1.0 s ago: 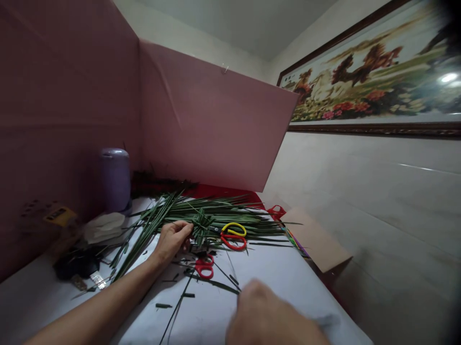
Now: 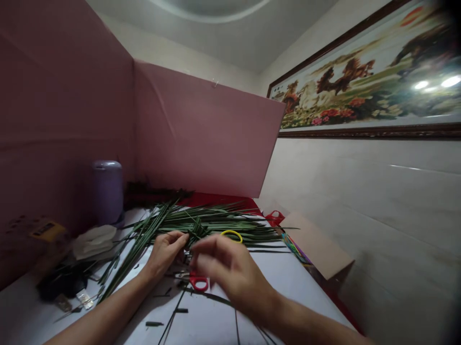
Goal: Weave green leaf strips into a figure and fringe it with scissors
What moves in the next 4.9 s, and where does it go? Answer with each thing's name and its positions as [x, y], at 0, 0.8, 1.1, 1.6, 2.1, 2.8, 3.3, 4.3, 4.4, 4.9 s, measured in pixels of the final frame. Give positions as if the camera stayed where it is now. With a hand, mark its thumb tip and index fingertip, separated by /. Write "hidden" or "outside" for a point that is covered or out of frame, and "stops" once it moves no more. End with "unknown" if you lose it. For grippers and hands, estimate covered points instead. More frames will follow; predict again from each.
woven green leaf figure: [197, 233] [204, 229] [205, 233] [204, 239] [207, 240] [202, 229] [198, 231] [193, 232] [192, 231] [188, 229]
left hand: [193, 235]/[191, 244] [198, 227]/[198, 235] [196, 227]/[195, 240] [192, 232]/[193, 254] [195, 233]/[195, 256] [192, 230]/[190, 241] [194, 234]/[195, 240] [196, 232]/[196, 236] [196, 232]/[196, 235] [189, 229]/[188, 236]
right hand: [201, 274]/[197, 259] [205, 232]/[201, 235] [202, 240]/[203, 235] [200, 245]/[201, 242] [201, 244]/[200, 240] [201, 238]/[202, 244] [203, 236]/[205, 240] [201, 239]/[200, 245] [200, 240]/[199, 244] [198, 244]/[198, 249]

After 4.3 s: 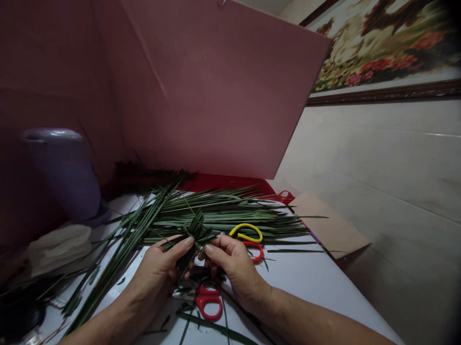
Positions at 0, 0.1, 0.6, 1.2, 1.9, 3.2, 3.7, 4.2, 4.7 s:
woven green leaf figure: [194, 236] [192, 235] [185, 231] [196, 218] [188, 234] [188, 234] [174, 221] [151, 205] [160, 212]
left hand: [197, 238]/[197, 242] [197, 237]/[197, 241] [187, 231]/[186, 242] [191, 238]/[189, 236] [190, 236]/[195, 236] [191, 245]/[184, 245] [179, 233]/[175, 222] [156, 217]/[144, 212] [167, 221]/[163, 222]
right hand: [205, 246]/[204, 252] [204, 248]/[203, 251] [201, 255]/[201, 259] [215, 237]/[217, 243] [211, 248]/[202, 263] [210, 272]/[191, 271] [220, 237]/[217, 239] [226, 262]/[219, 266] [217, 270]/[211, 268]

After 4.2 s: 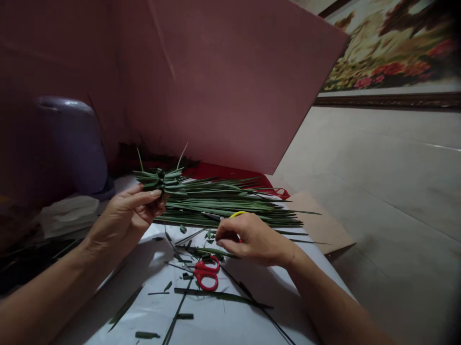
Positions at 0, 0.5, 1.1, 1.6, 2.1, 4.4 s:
woven green leaf figure: [160, 181] [167, 190] [172, 195] [177, 201] [195, 218] [206, 235]
thin leaf rib strip: hidden hidden hidden [209, 239] [207, 227] hidden
left hand: [164, 193]/[153, 187] [173, 199]/[169, 199] [179, 203]/[171, 203] [183, 210]/[178, 207] [201, 231]/[201, 225] [176, 261]/[196, 244]
right hand: [225, 240]/[218, 243] [215, 247]/[210, 246] [214, 251]/[205, 254] [227, 241]/[220, 241] [215, 232]/[216, 234] unknown

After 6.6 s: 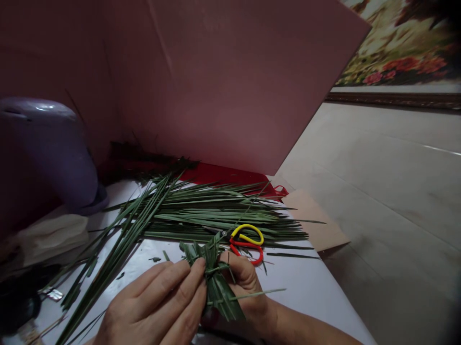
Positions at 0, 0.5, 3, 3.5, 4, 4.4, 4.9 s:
left hand: [185, 303]/[209, 288] [189, 299]/[207, 283] [187, 312]/[213, 292] [190, 303]/[209, 282] [187, 302]/[209, 294] [191, 304]/[212, 296] [197, 308]/[211, 292]

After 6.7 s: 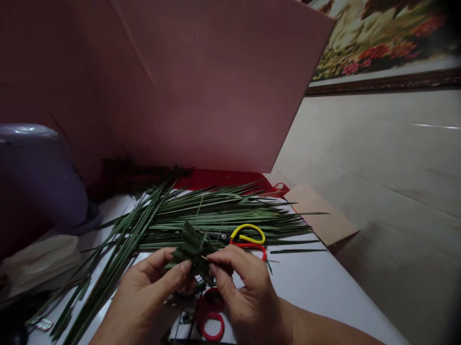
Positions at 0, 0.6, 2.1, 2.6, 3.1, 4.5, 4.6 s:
woven green leaf figure: [193, 253] [202, 261] [200, 263] [196, 253] [188, 237] [180, 234] [179, 234]
thin leaf rib strip: [205, 257] [210, 262] [211, 266] [224, 252] hidden hidden hidden
left hand: [197, 258]/[193, 263] [207, 267]/[205, 268] [203, 269]/[203, 266] [197, 262]/[195, 256] [188, 249]/[174, 245] [184, 247]/[173, 245] [183, 246]/[169, 245]
right hand: [215, 270]/[206, 263] [218, 266]/[211, 262] [223, 274]/[212, 275] [241, 253]/[238, 250] [186, 307]/[163, 305] unknown

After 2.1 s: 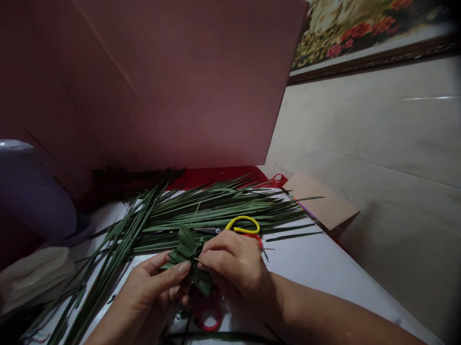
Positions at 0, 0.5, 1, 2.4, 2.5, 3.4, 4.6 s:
woven green leaf figure: [190, 259] [186, 250] [176, 235] [169, 233] [168, 233] [173, 233] [188, 255]
thin leaf rib strip: [197, 260] [209, 245] hidden hidden hidden hidden hidden
left hand: [193, 265]/[193, 261] [187, 258]/[186, 253] [178, 247]/[163, 245] [173, 245]/[161, 244] [172, 245]/[158, 245] [177, 247]/[166, 239] [164, 278]/[181, 265]
right hand: [210, 266]/[200, 269] [227, 244]/[222, 240] [175, 303]/[150, 303] unknown

